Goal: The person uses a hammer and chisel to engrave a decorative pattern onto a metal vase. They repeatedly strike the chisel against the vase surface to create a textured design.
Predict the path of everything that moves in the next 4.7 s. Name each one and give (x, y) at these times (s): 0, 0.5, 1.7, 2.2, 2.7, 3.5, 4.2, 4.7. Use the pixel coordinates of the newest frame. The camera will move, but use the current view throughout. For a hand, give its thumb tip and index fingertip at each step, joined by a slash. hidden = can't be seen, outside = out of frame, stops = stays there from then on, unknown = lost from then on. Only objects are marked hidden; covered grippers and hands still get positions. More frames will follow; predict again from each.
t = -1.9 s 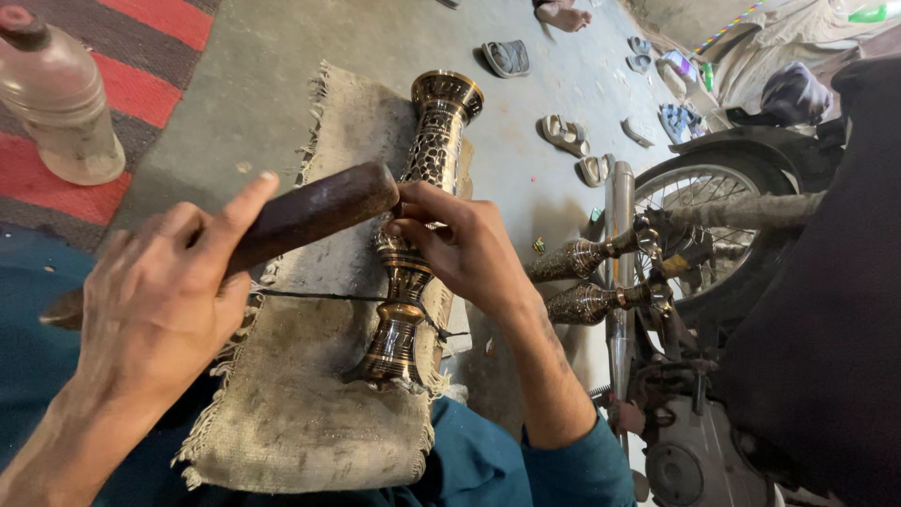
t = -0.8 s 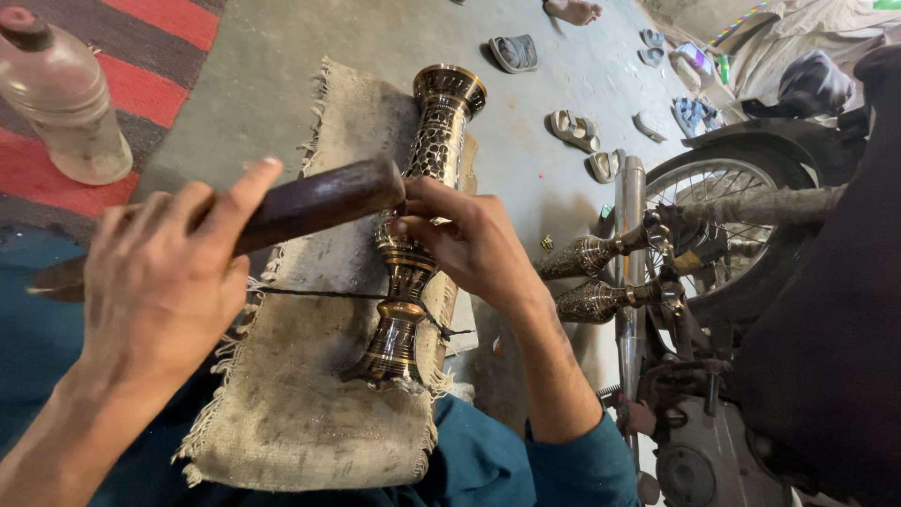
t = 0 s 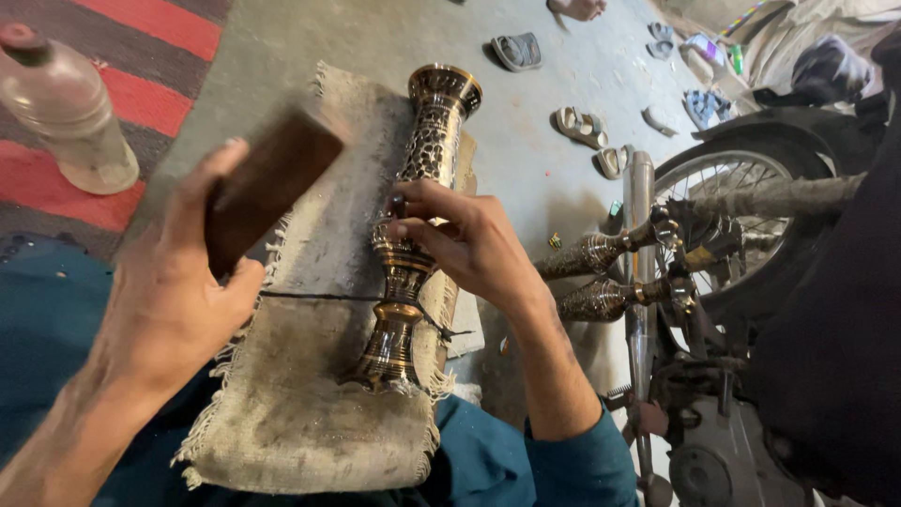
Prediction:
dark wooden mallet stick: (251, 211) (269, 222) (278, 224) (304, 217) (320, 211) (326, 211) (340, 210) (347, 199)
small metal chisel: (397, 206) (400, 208) hidden (425, 216) (430, 219) (437, 227) (440, 228) (447, 232)
left hand: (251, 260)/(225, 150) (258, 266)/(266, 159) (253, 250)/(313, 164) (271, 255)/(306, 143) (290, 254)/(320, 140) (286, 226)/(362, 155) (295, 234)/(369, 154) (306, 237)/(371, 144)
right hand: (401, 224)/(391, 194) (408, 224)/(398, 193) (421, 232)/(415, 203) (429, 234)/(423, 201) (435, 235)/(429, 205) (434, 244)/(435, 215) (441, 246)/(439, 218) (448, 248)/(449, 217)

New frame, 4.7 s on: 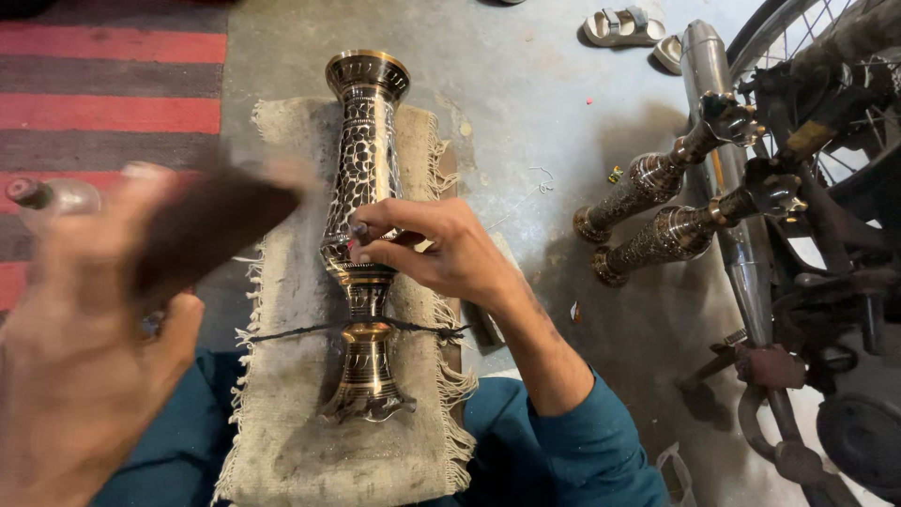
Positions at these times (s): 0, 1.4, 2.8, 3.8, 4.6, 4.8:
dark wooden mallet stick: (176, 251) (199, 247) (154, 358) (189, 352) (71, 321) (78, 317)
small metal chisel: (359, 234) hidden (462, 278) (293, 223) (296, 231) hidden
left hand: (191, 292)/(171, 186) (189, 278)/(234, 184) (389, 440)/(392, 388) (227, 373)/(223, 346) (180, 334)/(115, 237) (185, 329)/(123, 228)
right hand: (367, 250)/(354, 216) (383, 253)/(376, 235) (460, 280)/(469, 248) (301, 240)/(287, 206) (306, 244)/(281, 215) (308, 246)/(284, 225)

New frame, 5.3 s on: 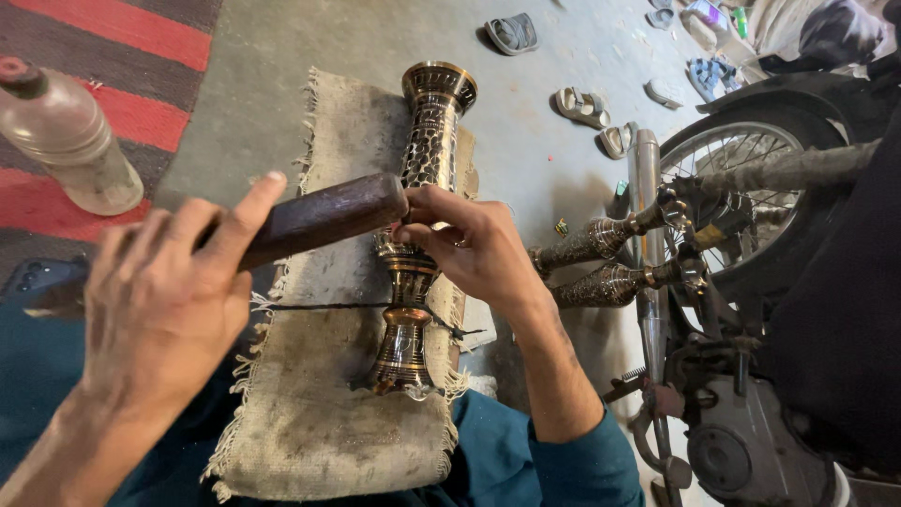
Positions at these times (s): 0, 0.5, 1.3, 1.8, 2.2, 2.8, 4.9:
dark wooden mallet stick: (237, 244) (236, 235) (284, 214) (297, 232) (313, 217) (307, 223) hidden
small metal chisel: hidden hidden (419, 215) (423, 220) (426, 217) hidden (493, 346)
left hand: (244, 272)/(268, 175) (240, 254)/(271, 168) (247, 249)/(278, 147) (259, 247)/(291, 147) (273, 247)/(311, 149) (261, 231)/(335, 161) unknown
right hand: (408, 229)/(398, 200) (413, 233)/(401, 202) (417, 235)/(414, 202) (426, 236)/(422, 209) (430, 232)/(422, 207) (427, 238)/(423, 222) (499, 340)/(501, 330)

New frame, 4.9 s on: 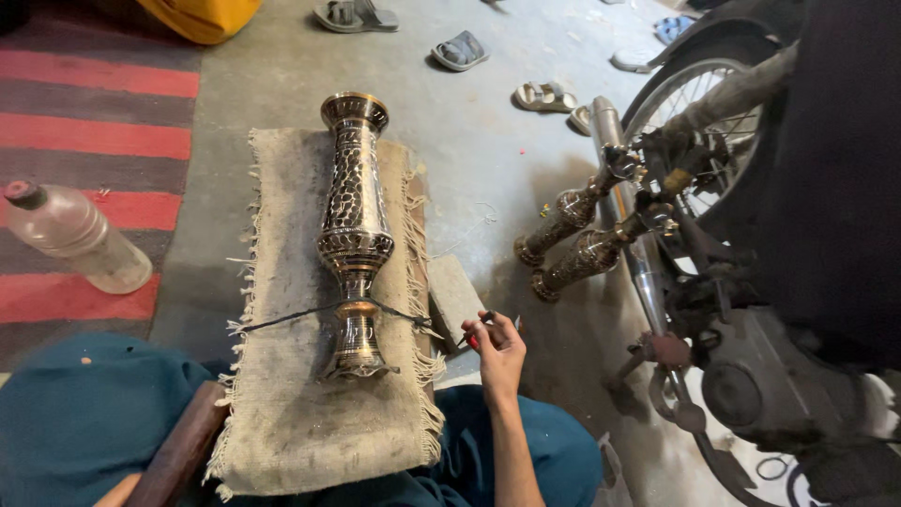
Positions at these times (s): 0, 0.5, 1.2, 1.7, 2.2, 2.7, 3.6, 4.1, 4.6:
dark wooden mallet stick: hidden hidden (161, 399) (190, 385) (213, 327) (214, 296) (200, 288) (193, 287) (188, 275)
small metal chisel: (474, 330) (468, 332) (328, 247) (323, 243) (321, 244) (322, 244) (319, 245) (320, 240) (326, 242)
right hand: (477, 322)/(479, 313) (474, 331)/(483, 308) (329, 262)/(321, 236) (327, 260)/(315, 233) (328, 259)/(314, 233) (331, 261)/(316, 231) (325, 259)/(313, 232) (326, 256)/(318, 227) (332, 254)/(318, 226)

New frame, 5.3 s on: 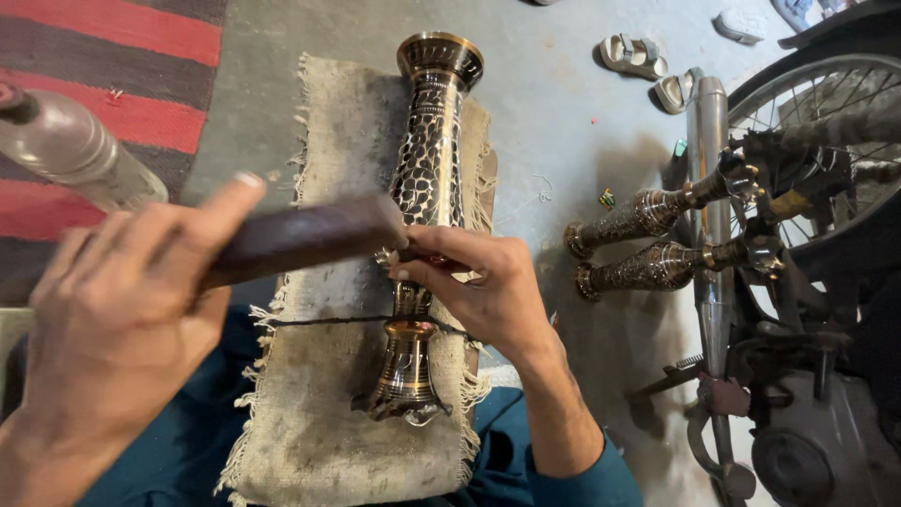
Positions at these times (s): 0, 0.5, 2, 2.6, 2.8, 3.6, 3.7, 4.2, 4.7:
dark wooden mallet stick: (225, 251) (249, 237) (270, 228) (285, 224) (336, 218) (196, 324) (196, 324) (196, 324) (204, 319)
small metal chisel: (400, 255) (411, 245) hidden hidden (446, 260) (505, 310) (495, 305) (423, 247) (359, 241)
left hand: (229, 283)/(243, 180) (250, 282)/(259, 167) (249, 260)/(328, 163) (269, 238)/(353, 161) (297, 238)/(386, 158) (394, 408)/(405, 368) (450, 438)/(469, 401) (428, 438)/(451, 427) (217, 347)/(215, 311)
right hand: (405, 269)/(400, 234) (414, 267)/(411, 231) (434, 275)/(432, 243) (435, 274)/(437, 250) (440, 280)/(444, 261) (504, 317)/(510, 302) (492, 306)/(500, 287) (418, 272)/(410, 240) (360, 266)/(361, 230)

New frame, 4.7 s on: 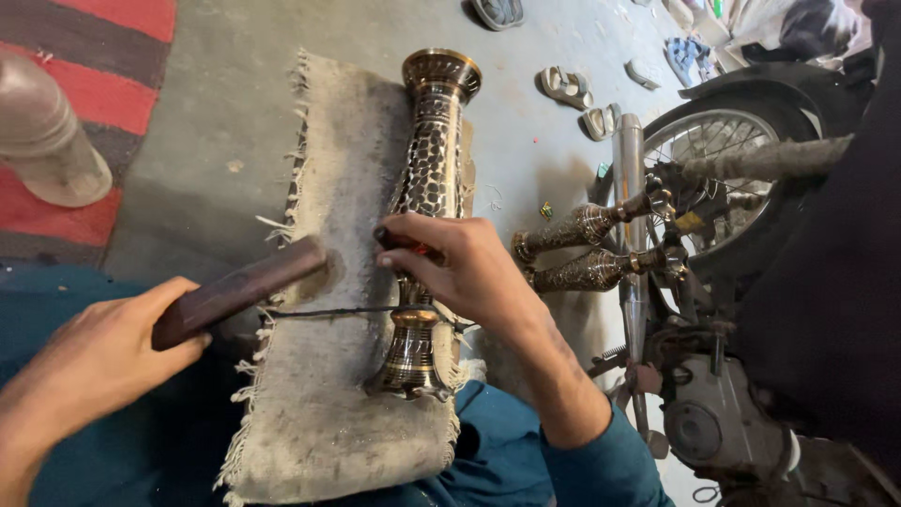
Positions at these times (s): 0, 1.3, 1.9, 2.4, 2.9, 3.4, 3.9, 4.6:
dark wooden mallet stick: (190, 313) (237, 278) (247, 276) (243, 272) (259, 255) (278, 238) (286, 252) (288, 259)
small metal chisel: (384, 238) (380, 240) (389, 242) (394, 244) (403, 237) (414, 239) (420, 240) hidden
left hand: (207, 341)/(198, 305) (243, 306)/(245, 215) (256, 305)/(247, 207) (247, 304)/(262, 204) (253, 295)/(268, 190) (253, 287)/(280, 186) (263, 290)/(292, 185) (284, 279)/(344, 184)
right hand: (386, 260)/(386, 228) (382, 261)/(379, 232) (388, 261)/(385, 229) (399, 259)/(390, 231) (411, 255)/(403, 224) (419, 255)/(412, 229) (426, 259)/(420, 228) (429, 265)/(428, 244)

